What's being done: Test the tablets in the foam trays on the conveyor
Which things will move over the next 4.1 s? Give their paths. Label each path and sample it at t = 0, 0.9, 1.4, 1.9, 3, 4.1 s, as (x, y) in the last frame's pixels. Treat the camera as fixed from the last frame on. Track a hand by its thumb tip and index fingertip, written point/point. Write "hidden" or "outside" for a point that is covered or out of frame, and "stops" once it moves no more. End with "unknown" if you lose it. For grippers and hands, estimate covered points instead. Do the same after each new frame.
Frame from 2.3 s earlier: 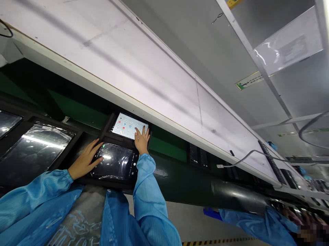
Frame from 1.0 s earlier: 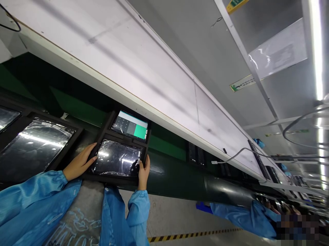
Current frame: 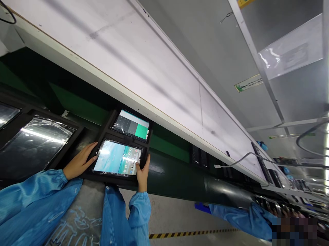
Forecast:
right hand: (138, 162)/(149, 154) (109, 154)/(115, 137) (118, 164)/(114, 157) (142, 152)/(140, 147) (149, 134)/(153, 129) (141, 123)/(140, 120)

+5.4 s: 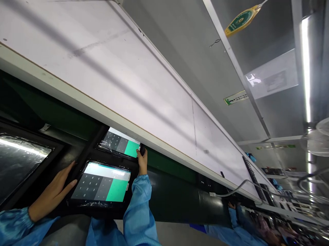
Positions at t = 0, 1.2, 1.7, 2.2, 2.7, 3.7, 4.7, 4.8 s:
left hand: (75, 179)/(73, 161) (77, 179)/(75, 159) (81, 190)/(91, 177) (74, 186)/(85, 172) (75, 185)/(83, 170) (103, 157)/(107, 147) (96, 152)/(102, 144) (97, 153)/(103, 146)
right hand: (137, 149)/(142, 146) (122, 192)/(134, 178) (122, 192)/(134, 178) (122, 192)/(134, 177) (122, 190)/(134, 177) (89, 199)/(90, 185) (79, 205)/(80, 191) (72, 209)/(76, 191)

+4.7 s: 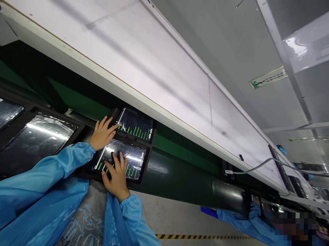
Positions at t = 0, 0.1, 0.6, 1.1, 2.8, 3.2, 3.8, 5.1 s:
black foam tray with two tablets: (126, 143) (126, 143) (126, 143) (126, 143) hidden (200, 156) (193, 148) (193, 148)
black foam tray with two tablets: (23, 127) (23, 127) (23, 127) (23, 127) hidden hidden (126, 144) (126, 144)
film-covered black tablet: (119, 160) (119, 160) (119, 160) (119, 160) hidden (197, 153) (188, 145) (188, 145)
film-covered black tablet: (39, 140) (39, 140) (39, 140) (39, 140) hidden hidden (118, 159) (118, 159)
film-covered black tablet: (9, 111) (9, 111) (9, 111) hidden hidden hidden (132, 125) (132, 125)
left hand: (114, 131)/(118, 126) (114, 132)/(119, 127) (107, 134)/(110, 125) (90, 160)/(91, 145) unknown
right hand: (103, 173)/(104, 162) (99, 175)/(100, 162) (131, 162)/(132, 156) (145, 145)/(146, 139) unknown

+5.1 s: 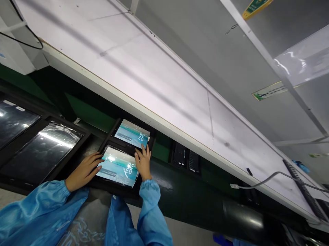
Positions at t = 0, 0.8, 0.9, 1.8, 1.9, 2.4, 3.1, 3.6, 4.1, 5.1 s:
film-covered black tablet: (117, 167) (118, 169) (119, 169) (119, 179) (119, 178) (118, 171) (117, 168) stops
left hand: (101, 167)/(106, 161) (120, 158)/(123, 152) (123, 155)/(124, 149) (121, 173)/(121, 170) (121, 171)/(121, 167) (125, 154)/(121, 155) (93, 177)/(102, 174) (108, 170)/(112, 169) (102, 157)/(106, 145) (110, 165)/(117, 155)
right hand: (137, 152)/(136, 148) (139, 129)/(139, 125) (138, 126)/(138, 123) (139, 133)/(137, 134) (139, 132)/(137, 133) (140, 122)/(140, 120) (120, 139)/(119, 135) (143, 133)/(142, 130) (146, 139)/(144, 136) (147, 161)/(149, 156)

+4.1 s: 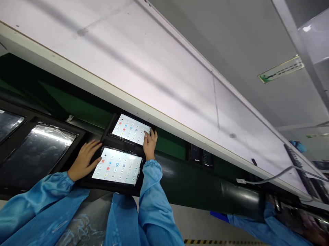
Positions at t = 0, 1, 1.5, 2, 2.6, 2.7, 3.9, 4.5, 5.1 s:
left hand: (100, 158)/(103, 145) (110, 164)/(116, 154) (112, 137)/(109, 126) (117, 128)/(118, 122) (123, 127)/(123, 123) (122, 127)/(122, 122) (87, 162)/(89, 146) (95, 175)/(99, 159) (101, 170)/(107, 160)
right hand: (146, 135)/(144, 131) (148, 157)/(150, 151) (148, 137)/(156, 134) (147, 137)/(156, 135) (150, 137)/(156, 134) (148, 137)/(156, 134) (140, 171)/(151, 161) (136, 173)/(150, 163) (136, 175)/(150, 164)

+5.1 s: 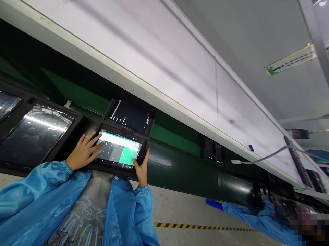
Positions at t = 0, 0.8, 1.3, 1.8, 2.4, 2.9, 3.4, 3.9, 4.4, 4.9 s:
black foam tray with two tablets: (125, 134) (125, 134) (125, 134) (125, 134) (124, 134) (156, 162) (174, 145) (179, 136) (181, 133) (181, 133)
black foam tray with two tablets: (20, 123) (20, 123) (20, 123) (20, 123) (20, 123) (119, 134) (121, 136) (122, 137) (122, 134) (122, 134)
film-covered black tablet: (118, 150) (118, 150) (118, 150) (118, 150) (118, 150) (147, 175) (166, 145) (171, 133) (173, 130) (173, 130)
film-covered black tablet: (131, 116) (131, 116) (131, 116) (131, 116) (132, 116) (168, 148) (185, 145) (187, 137) stops
left hand: (100, 151)/(106, 143) (100, 142)/(104, 131) (115, 126)/(118, 118) (111, 121)/(115, 116) (91, 133)/(97, 131) (131, 145)/(134, 144) (124, 113)/(125, 109) (126, 107)/(125, 103) (120, 107)/(119, 101) (91, 135)/(93, 126)
right hand: (135, 158)/(148, 149) (138, 156)/(150, 149) (114, 159)/(114, 151) (106, 160)/(104, 152) (145, 152)/(143, 152) (171, 190)/(165, 186) (168, 154)/(170, 153) (171, 135)/(167, 134) (108, 138)/(107, 133) (109, 135)/(110, 129)

